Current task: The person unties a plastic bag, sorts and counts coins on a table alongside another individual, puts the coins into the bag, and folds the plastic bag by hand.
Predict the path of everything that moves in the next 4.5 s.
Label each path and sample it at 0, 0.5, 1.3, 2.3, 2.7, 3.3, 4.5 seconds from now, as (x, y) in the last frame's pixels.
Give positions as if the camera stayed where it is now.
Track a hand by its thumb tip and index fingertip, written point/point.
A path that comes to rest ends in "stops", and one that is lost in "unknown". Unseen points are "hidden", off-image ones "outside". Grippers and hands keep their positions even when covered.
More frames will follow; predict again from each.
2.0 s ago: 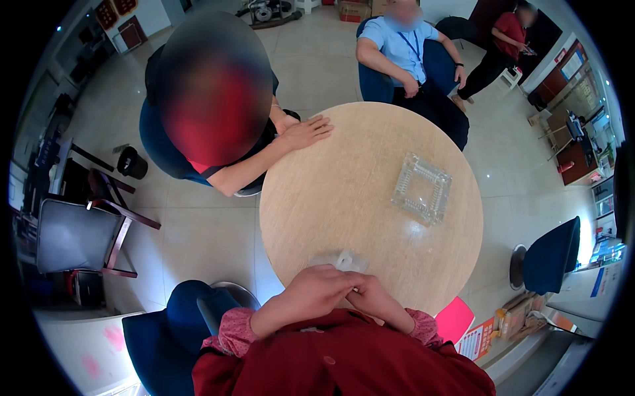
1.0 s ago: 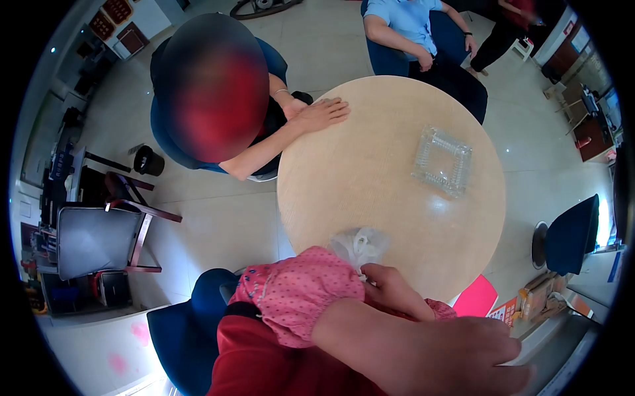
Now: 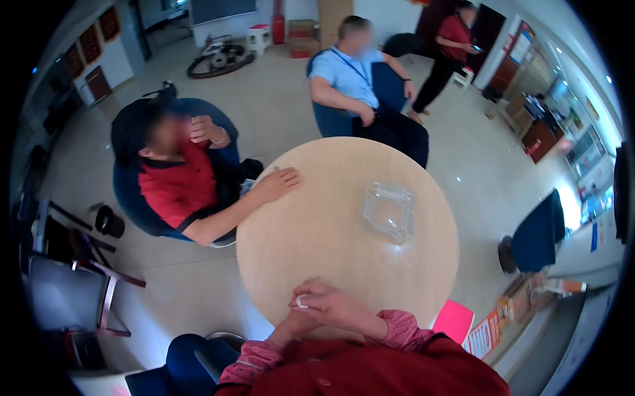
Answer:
translucent white plastic bag: (302, 301) (292, 306) (313, 286) (309, 293) (314, 296) (307, 290) (325, 308)
left hand: (333, 317)/(329, 294) (326, 322)/(322, 305) (326, 300)/(325, 293) (321, 302)/(322, 297) (320, 306)/(320, 298) (325, 302)/(329, 294) (325, 314)/(325, 308)
right hand: (303, 313)/(297, 307) (283, 318)/(277, 316) (305, 291)/(299, 295) (325, 310)/(323, 290) (322, 299)/(317, 290) (321, 313)/(313, 300) (325, 310)/(331, 308)

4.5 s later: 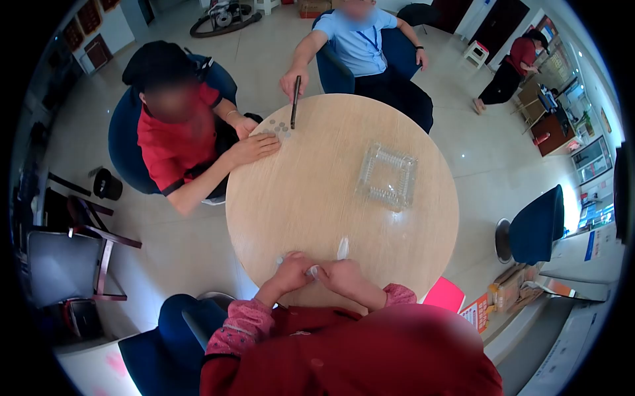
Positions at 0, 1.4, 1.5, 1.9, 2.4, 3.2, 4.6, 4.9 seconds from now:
translucent white plastic bag: (316, 270) (325, 262) (328, 262) (331, 257) (337, 253) (338, 254) (340, 245) (342, 245)
left hand: (315, 277)/(316, 271) (312, 270)/(316, 260) (311, 268)/(315, 260) (315, 267)/(316, 257) (314, 266)/(316, 255) (315, 265)/(317, 256) (314, 265)/(314, 260) (320, 270)/(318, 263)
right hand: (315, 272)/(321, 270) (325, 268)/(328, 240) (331, 265)/(336, 235) (349, 244)/(364, 208) (424, 155)/(406, 147) (364, 216)/(358, 213) (317, 269)/(309, 255) (322, 267)/(321, 258)

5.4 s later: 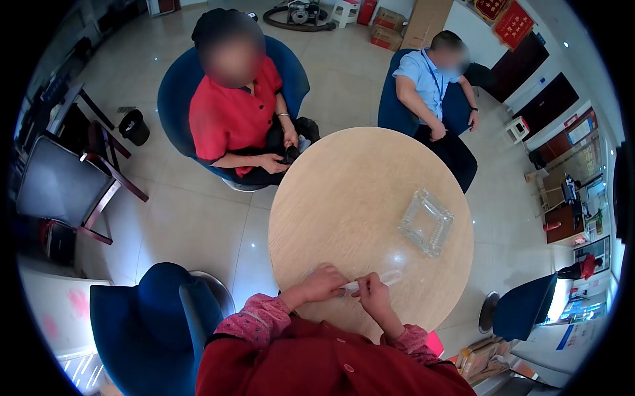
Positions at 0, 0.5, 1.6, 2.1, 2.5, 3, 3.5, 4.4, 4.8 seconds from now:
translucent white plastic bag: (352, 287) (352, 281) (358, 276) (359, 275) (360, 275) (357, 275) (363, 282) (368, 282) (351, 291)
right hand: (360, 282)/(363, 281) (359, 274)/(362, 274) (359, 316)/(352, 316) (360, 308)/(356, 316) (360, 308)/(353, 315) (359, 308)/(352, 316) (358, 309)/(351, 315) (349, 295)/(346, 285) (351, 292)/(352, 284)

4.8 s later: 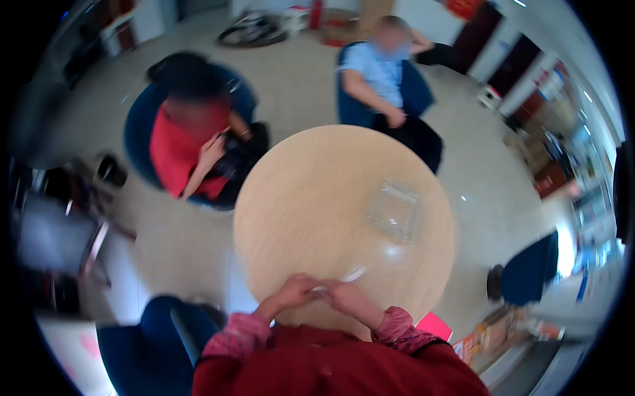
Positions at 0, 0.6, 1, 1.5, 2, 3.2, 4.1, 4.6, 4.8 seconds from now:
translucent white plastic bag: (321, 291) (310, 293) (315, 299) (311, 292) (316, 279) (331, 318) (334, 310) stops
right hand: (319, 292)/(320, 284) (312, 301)/(314, 302) (315, 296)/(310, 297) (312, 307)/(308, 290) (293, 326)/(280, 311) (318, 297)/(318, 305) (325, 295)/(324, 303) stops

